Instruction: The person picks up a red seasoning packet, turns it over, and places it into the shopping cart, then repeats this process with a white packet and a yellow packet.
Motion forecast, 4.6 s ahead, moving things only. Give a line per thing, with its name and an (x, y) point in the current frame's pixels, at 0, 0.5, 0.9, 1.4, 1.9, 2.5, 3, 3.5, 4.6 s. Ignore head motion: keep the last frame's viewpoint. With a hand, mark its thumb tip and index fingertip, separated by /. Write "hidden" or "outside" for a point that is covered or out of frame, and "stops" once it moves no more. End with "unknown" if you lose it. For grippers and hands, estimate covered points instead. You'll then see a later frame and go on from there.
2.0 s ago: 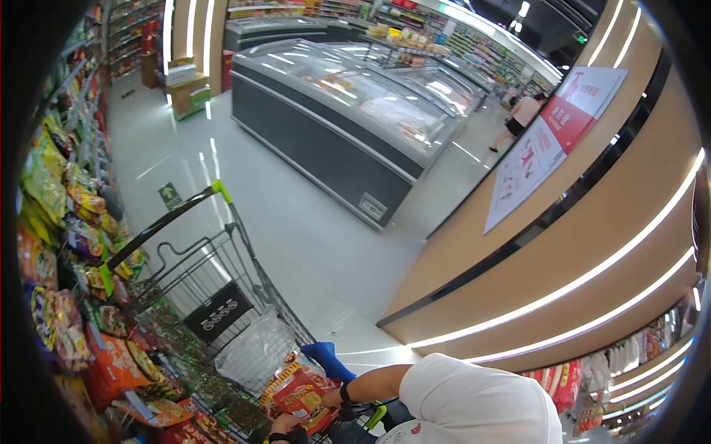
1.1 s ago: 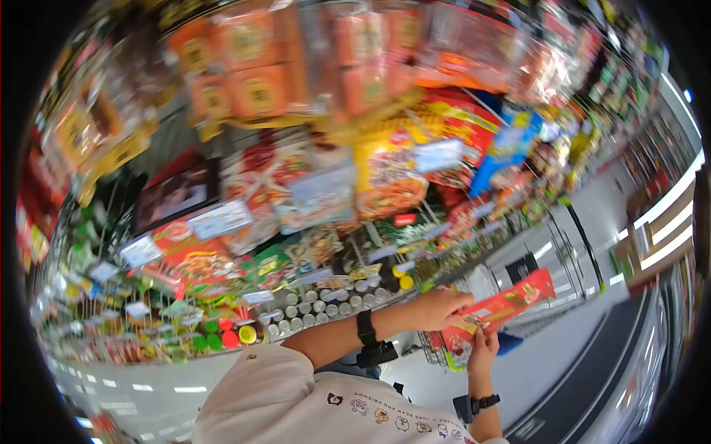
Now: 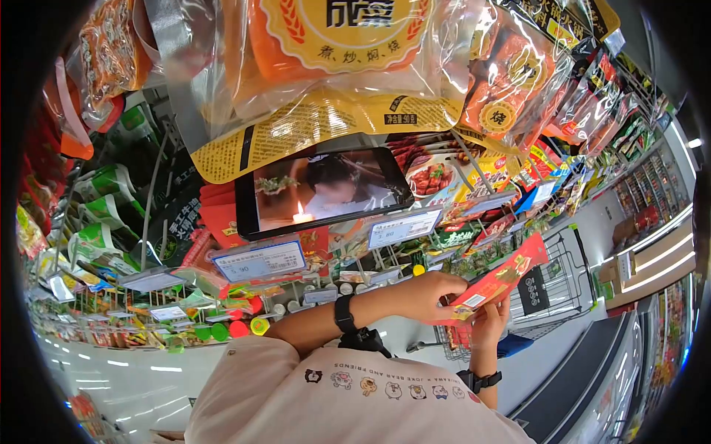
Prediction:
red seasoning packet: (497, 280) (489, 282) (503, 316) (459, 315) (429, 326) (429, 322) (405, 305) (416, 318) (441, 313)
left hand: (457, 312)/(467, 301) (459, 284)/(468, 269) (477, 318)/(488, 305) (438, 333)/(437, 321) (391, 332)/(394, 320) (395, 323)/(402, 313) (400, 314)/(402, 312) (425, 324)/(426, 314) (417, 326)/(421, 308)
right hand: (487, 299)/(498, 282) (501, 321)/(503, 299) (493, 306)/(477, 290) (478, 308)/(477, 286) (464, 319)/(458, 304) (463, 317)/(463, 294) (430, 300)/(439, 293) (437, 299)/(410, 294) unknown

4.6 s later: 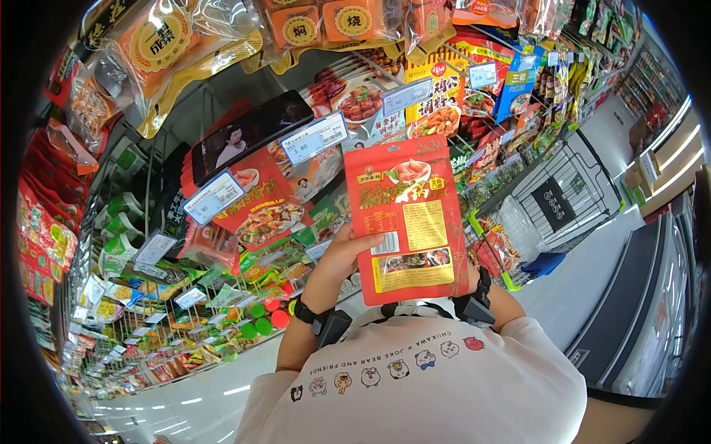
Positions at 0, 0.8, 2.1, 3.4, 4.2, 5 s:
red seasoning packet: (405, 220) (399, 233) (282, 257) (236, 208) (221, 208) (223, 203)
left hand: (381, 237)/(385, 220) (371, 247)/(350, 208) (250, 255)/(262, 247) (220, 217)/(217, 206) (206, 209)/(208, 202) (214, 202)/(213, 198)

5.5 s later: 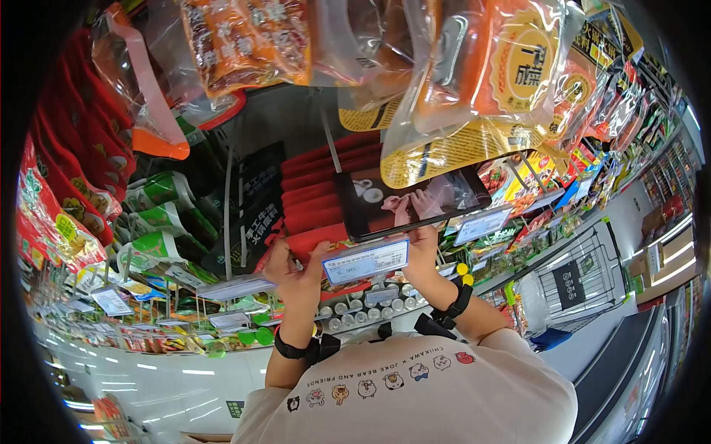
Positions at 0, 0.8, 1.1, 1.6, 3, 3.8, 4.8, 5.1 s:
red seasoning packet: (328, 244) (315, 229) (314, 228) (314, 230) (308, 220) (308, 218) (319, 229) (337, 244)
left hand: (323, 243)/(308, 241) (315, 221)/(306, 210) (316, 222)/(306, 210) (316, 224)/(302, 212) (333, 240)/(311, 210) (328, 231)/(308, 210) (328, 265)/(316, 249) (328, 277)/(324, 263)
right hand: (385, 229)/(392, 201) (386, 211)/(386, 201) (385, 212)/(385, 202) (384, 218)/(386, 204) (362, 252)/(368, 235) (361, 252)/(366, 237) (366, 272)/(368, 253) (379, 280)/(372, 260)

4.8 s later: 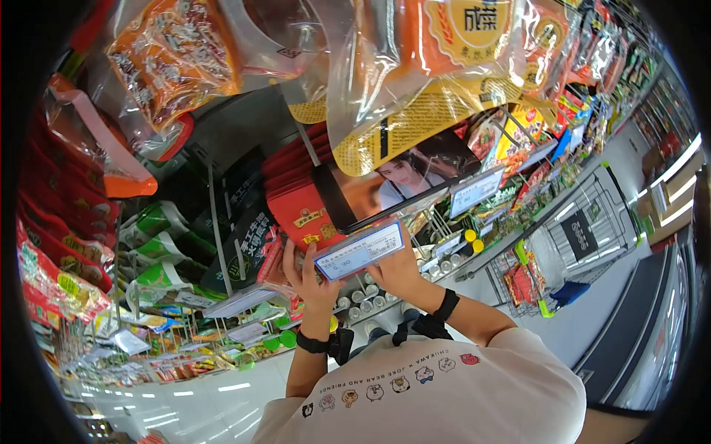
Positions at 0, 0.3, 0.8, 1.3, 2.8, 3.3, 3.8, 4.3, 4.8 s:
red seasoning packet: (314, 225) (353, 242) stops
white and red seasoning packet: hidden hidden hidden (555, 293) (555, 293) (541, 292) (524, 298) (533, 290) (563, 270)
wire shopping cart: (564, 244) (564, 244) (564, 244) (581, 247) (569, 269) (574, 265) (562, 264) stops
left hand: (330, 260)/(313, 246) (332, 271)/(324, 259) (456, 282)/(463, 280) (509, 303)/(512, 301) (512, 285)/(511, 284) (529, 287)/(524, 288) (501, 304)/(494, 296) (525, 307)/(521, 305) (549, 301)/(546, 297)
right hand: (369, 259)/(367, 239) (384, 265)/(372, 246) (475, 284)/(474, 266) (535, 300)/(538, 293) (525, 335)/(522, 330) (522, 330)/(517, 327) (519, 310)/(514, 315) (519, 303)/(512, 305) (544, 279)/(534, 281)

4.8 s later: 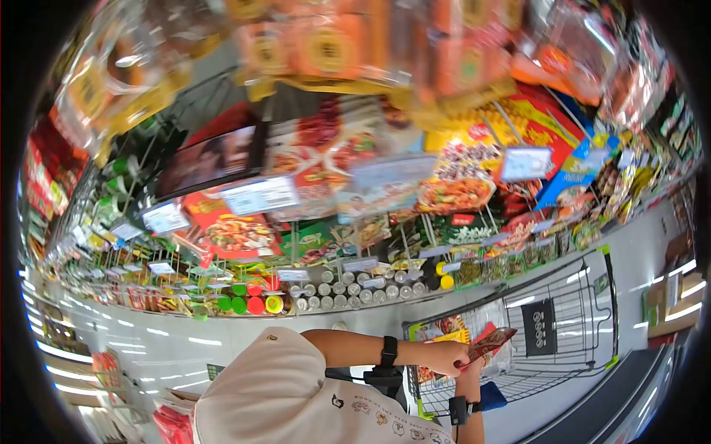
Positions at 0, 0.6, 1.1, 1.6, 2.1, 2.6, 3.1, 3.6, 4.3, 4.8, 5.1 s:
white and red seasoning packet: (487, 346) (351, 317) (326, 302) (315, 301) (329, 334) (286, 299) (290, 300) (292, 274) (289, 308) stops
left hand: (455, 374)/(456, 368) (346, 329)/(347, 322) (332, 302)/(343, 304) (349, 294)/(353, 293) (353, 318)/(373, 323) (306, 275)/(342, 278) (328, 282)/(348, 272) (323, 262)/(341, 260) (319, 325)/(340, 289) (320, 325)/(338, 280) (318, 325)/(332, 281)
right hand: (478, 346)/(466, 342) (421, 340)/(421, 340) (418, 334)/(419, 328) (411, 338)/(400, 321) (371, 312)/(366, 298) (385, 308)/(386, 296) (381, 305)/(377, 292) (360, 296)/(384, 281) (361, 320)/(362, 296) stops

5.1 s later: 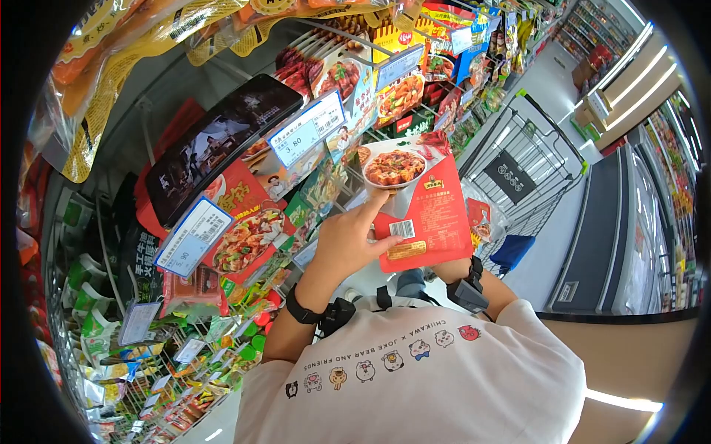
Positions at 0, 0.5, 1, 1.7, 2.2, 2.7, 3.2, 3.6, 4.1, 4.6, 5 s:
white and red seasoning packet: (416, 203) (409, 209) (390, 213) (339, 173) (313, 167) (310, 165) (304, 169) (308, 168) (291, 165) (286, 163) (302, 150)
left hand: (399, 241)/(386, 191) (398, 253)/(397, 215) (367, 244)/(368, 213) (320, 172)/(321, 165) (286, 159)/(278, 149) (293, 164)/(287, 157) (285, 157)/(280, 150) (280, 150)/(274, 143) (293, 165)/(287, 156) (286, 160)/(273, 146) (278, 169)/(253, 148)
right hand: (424, 203)/(405, 194) (422, 209)/(403, 203) (402, 212)/(385, 212) (362, 159)/(356, 154) (331, 143)/(329, 141) (311, 132)/(316, 117) (308, 129)/(300, 124) (309, 132)/(298, 124) (314, 131)/(305, 127) (304, 125)/(302, 119) (296, 117)/(291, 112)

